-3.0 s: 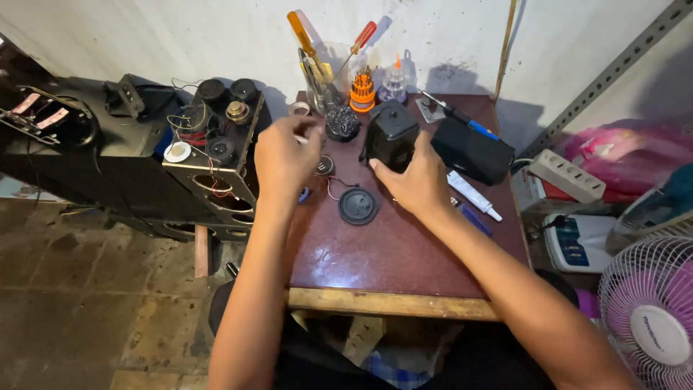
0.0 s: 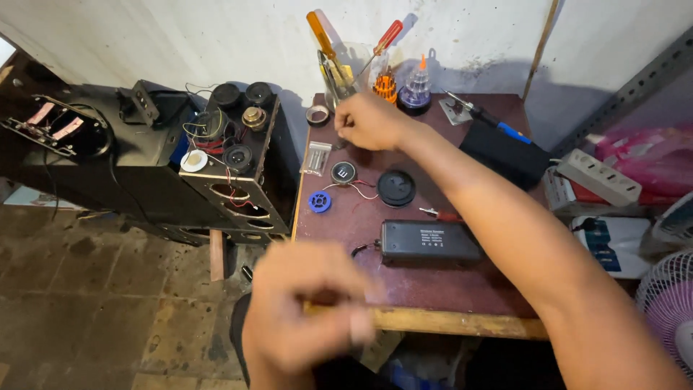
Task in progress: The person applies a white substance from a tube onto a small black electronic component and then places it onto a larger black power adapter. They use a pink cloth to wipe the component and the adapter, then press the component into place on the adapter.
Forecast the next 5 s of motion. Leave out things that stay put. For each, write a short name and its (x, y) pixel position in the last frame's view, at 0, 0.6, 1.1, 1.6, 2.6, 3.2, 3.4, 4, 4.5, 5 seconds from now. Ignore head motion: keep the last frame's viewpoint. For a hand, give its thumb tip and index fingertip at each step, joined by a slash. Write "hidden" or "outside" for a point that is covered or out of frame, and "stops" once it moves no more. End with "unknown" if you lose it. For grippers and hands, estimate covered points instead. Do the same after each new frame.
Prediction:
white glue tube: (505, 203) (505, 203) hidden hidden (485, 185) (503, 172) (494, 155) (472, 138) (473, 149) (472, 149)
small white tube cap: (531, 225) (531, 225) hidden hidden hidden (520, 212) (476, 196) (431, 160) (428, 165) hidden
left hand: (369, 318)/(380, 304) (375, 192)/(377, 180) (378, 190)/(381, 181) (379, 190)/(381, 179) (378, 190)/(380, 181) (380, 187)/(383, 179) (404, 182)/(410, 174) (431, 159)/(425, 168) (423, 158)/(418, 181) (430, 166)/(416, 183)
right hand: (345, 129)/(342, 136) (432, 158)/(423, 151) (448, 184)/(446, 186) (447, 185)/(445, 186) (490, 189)/(490, 184) (504, 194)/(511, 176) (487, 159)/(485, 147) (449, 138)/(446, 141) (442, 157)/(433, 148) (446, 155)/(438, 147)

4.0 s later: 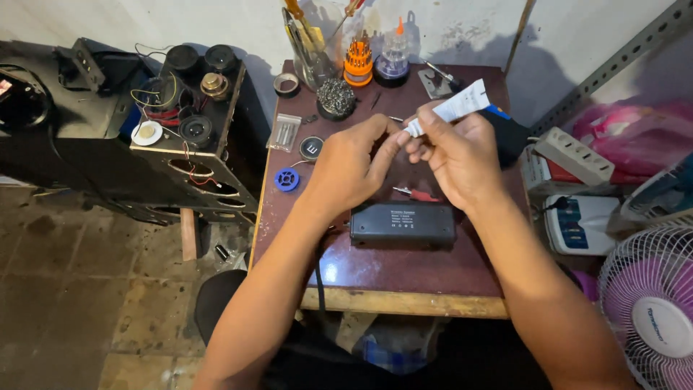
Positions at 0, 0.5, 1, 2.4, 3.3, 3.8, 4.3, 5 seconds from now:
white glue tube: (446, 110) (447, 123) (446, 122) (490, 101) (492, 101) (485, 105) stops
small white tube cap: (402, 134) (396, 140) hidden (404, 185) hidden hidden hidden hidden
left hand: (401, 134)/(395, 143) (391, 131)/(386, 158) (397, 141)/(384, 159) (392, 182)/(393, 176) (437, 137)/(440, 111) (437, 126)/(445, 120) (436, 128)/(444, 124) (429, 130)/(435, 133)
right hand: (422, 110)/(420, 114) (413, 131)/(406, 121) (419, 129)/(411, 120) (492, 95)/(471, 95) (483, 99)/(471, 95) (472, 104)/(462, 100) (476, 103)/(460, 101) (469, 109)/(458, 104)

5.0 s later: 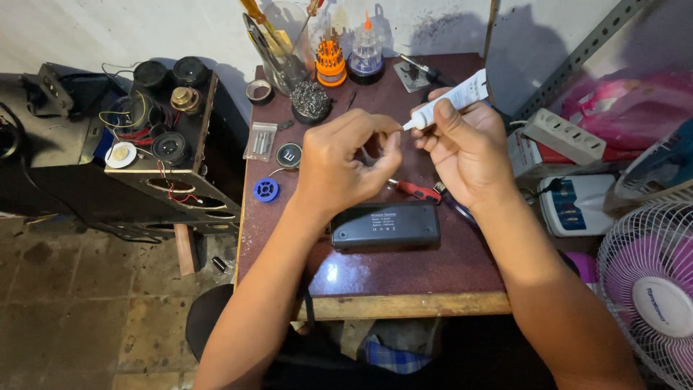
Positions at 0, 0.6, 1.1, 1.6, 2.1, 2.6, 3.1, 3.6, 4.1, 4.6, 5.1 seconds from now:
white glue tube: (448, 101) (452, 102) (457, 98) (460, 95) (484, 83) (472, 159) (461, 164) stops
left hand: (395, 131)/(401, 134) (385, 126)/(391, 130) (380, 128)/(385, 132) (382, 133)/(388, 134) (387, 144)/(384, 151) (372, 232)/(365, 235) (378, 239)/(370, 240) stops
right hand: (440, 104)/(430, 99) (436, 109)/(435, 98) (444, 103)/(440, 95) (449, 99)/(443, 93) (482, 82)/(469, 79) (468, 153)/(454, 152) (451, 164)/(443, 161) stops

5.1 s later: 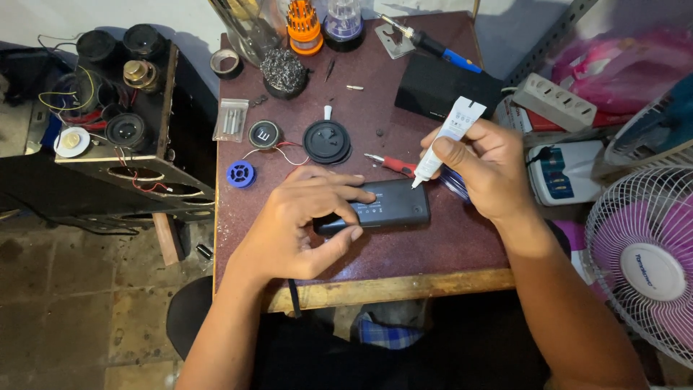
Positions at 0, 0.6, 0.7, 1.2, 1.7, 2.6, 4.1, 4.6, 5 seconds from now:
white glue tube: (448, 140) (469, 144) (466, 159) (460, 164) (460, 164) (461, 162) (351, 147) stops
left hand: (361, 228)/(353, 231) (345, 219)/(337, 222) (343, 217)/(335, 221) (346, 214)/(336, 220) (344, 216)/(334, 221) (345, 214)/(337, 219) (296, 179)/(299, 180) stops
right hand: (437, 141)/(429, 139) (464, 141)/(445, 143) (462, 155)/(445, 156) (451, 164)/(437, 164) (451, 164)/(438, 165) (450, 163)/(438, 163) (331, 153)/(335, 156) stops

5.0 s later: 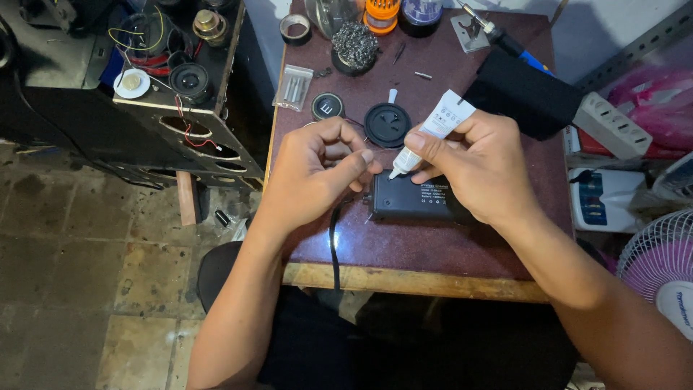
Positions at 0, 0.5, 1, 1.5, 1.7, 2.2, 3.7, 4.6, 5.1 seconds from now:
white glue tube: (431, 132) (430, 132) (430, 132) (453, 121) (489, 101) (444, 153) (434, 160) (452, 145) (464, 139)
left hand: (371, 156)/(374, 158) (373, 155)/(375, 158) (371, 153)/(374, 157) (366, 145)/(368, 149) (361, 136)/(358, 148) (358, 135)/(355, 146) (367, 146)/(360, 154) (366, 145)/(360, 154) (362, 139)/(364, 147)
right hand: (412, 135)/(412, 137) (414, 134)/(413, 137) (413, 135)/(414, 138) (434, 124)/(432, 125) (481, 99)/(463, 103) (429, 156)/(423, 151) (410, 169)/(411, 162) (434, 149)/(430, 143) (471, 130)/(458, 134)

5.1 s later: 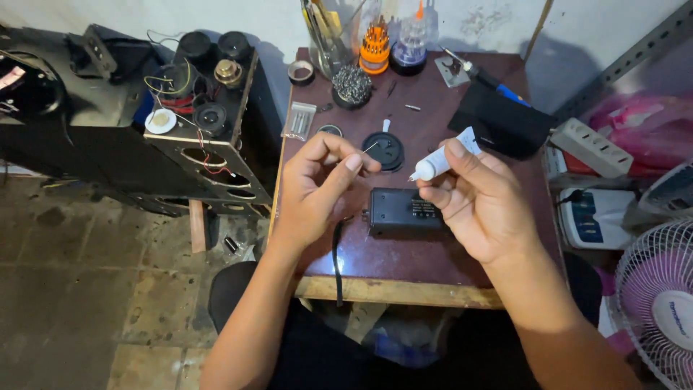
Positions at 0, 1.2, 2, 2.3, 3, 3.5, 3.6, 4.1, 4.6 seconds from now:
white glue tube: (445, 157) (619, 236) (499, 299) (491, 306) (473, 298) (430, 284) (432, 279) (460, 284) (506, 315)
pink cloth: hidden hidden hidden hidden hidden outside outside outside (689, 319)
left hand: (357, 157)/(359, 164) (87, 318)/(95, 321) (453, 286)/(456, 284) (475, 300)/(476, 299) (496, 315)/(489, 281) (443, 293)/(442, 270) (444, 290)/(444, 267) (476, 296)/(471, 277) (531, 327)/(532, 304)
right hand: (450, 150)/(440, 153) (627, 257)/(611, 231) (494, 313)/(481, 288) (487, 323)/(480, 293) (470, 313)/(467, 282) (630, 247)/(637, 243) outside outside outside

